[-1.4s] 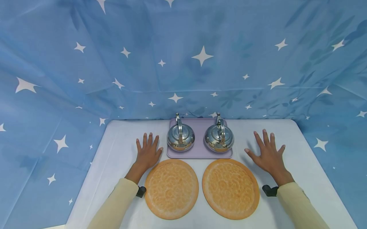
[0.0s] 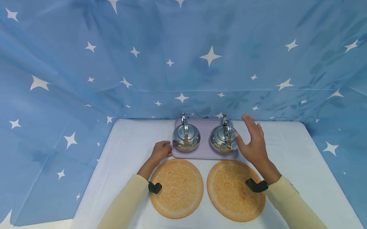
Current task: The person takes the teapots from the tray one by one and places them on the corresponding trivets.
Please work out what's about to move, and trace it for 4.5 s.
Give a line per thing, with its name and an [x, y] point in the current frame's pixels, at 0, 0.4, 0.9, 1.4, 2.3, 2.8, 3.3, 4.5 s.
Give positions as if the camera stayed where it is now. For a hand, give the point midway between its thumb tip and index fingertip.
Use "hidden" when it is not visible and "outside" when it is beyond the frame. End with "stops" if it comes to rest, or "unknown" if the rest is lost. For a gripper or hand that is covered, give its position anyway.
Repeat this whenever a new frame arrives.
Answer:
right hand: [242, 125] [228, 129] [222, 129] [211, 129] [195, 130] [189, 130] [186, 132] [187, 137]

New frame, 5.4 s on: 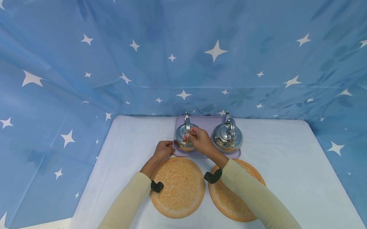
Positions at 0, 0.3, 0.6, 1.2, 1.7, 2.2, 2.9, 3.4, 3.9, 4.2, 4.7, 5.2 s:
shiny steel teapot: [188, 137] [188, 139] [188, 140] [187, 141] [186, 143] [185, 143] [185, 144] [185, 145] [183, 149] [182, 151] [182, 153] [182, 158]
right hand: [188, 136] [188, 137] [188, 138] [188, 140] [188, 141] [185, 143] [184, 146] [185, 148] [183, 153] [183, 156] [182, 158] [181, 163]

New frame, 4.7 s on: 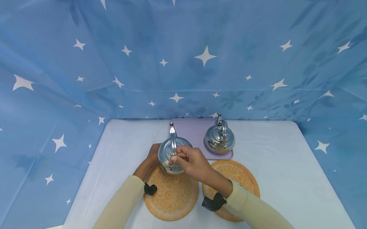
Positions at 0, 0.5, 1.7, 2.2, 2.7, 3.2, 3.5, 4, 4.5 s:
shiny steel teapot: [174, 155] [174, 159] [171, 167] [172, 170] [173, 174] [172, 179] stops
right hand: [174, 159] [173, 164] [170, 175] [171, 177] [172, 180] [170, 185] [170, 187] stops

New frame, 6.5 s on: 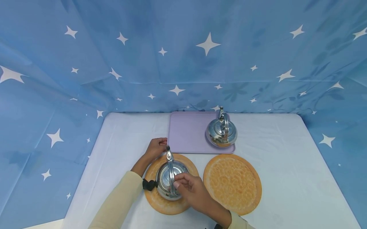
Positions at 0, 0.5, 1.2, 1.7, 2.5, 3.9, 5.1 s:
right hand: [177, 183] [180, 177] [187, 170] [194, 164] [206, 153] [231, 139] [240, 133]

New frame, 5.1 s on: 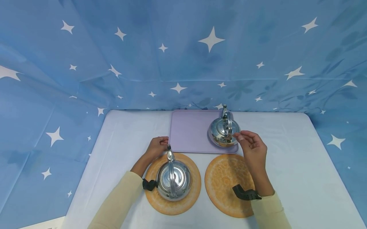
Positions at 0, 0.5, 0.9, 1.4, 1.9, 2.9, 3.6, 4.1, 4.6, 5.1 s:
shiny steel teapot: [224, 132] [224, 132] [224, 132] [224, 132] [223, 131] [223, 133] [227, 138] [231, 147] [234, 159] [237, 171]
right hand: [244, 134] [240, 128] [237, 128] [234, 127] [232, 126] [232, 130] [237, 135] [241, 144] [245, 160] [247, 173]

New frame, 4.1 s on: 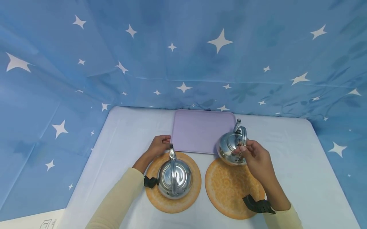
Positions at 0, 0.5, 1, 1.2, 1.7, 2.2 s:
shiny steel teapot: [233, 148] [237, 161] [238, 172] [237, 176] [237, 179] hidden
right hand: [244, 146] [247, 161] [249, 175] [247, 179] [245, 186] unknown

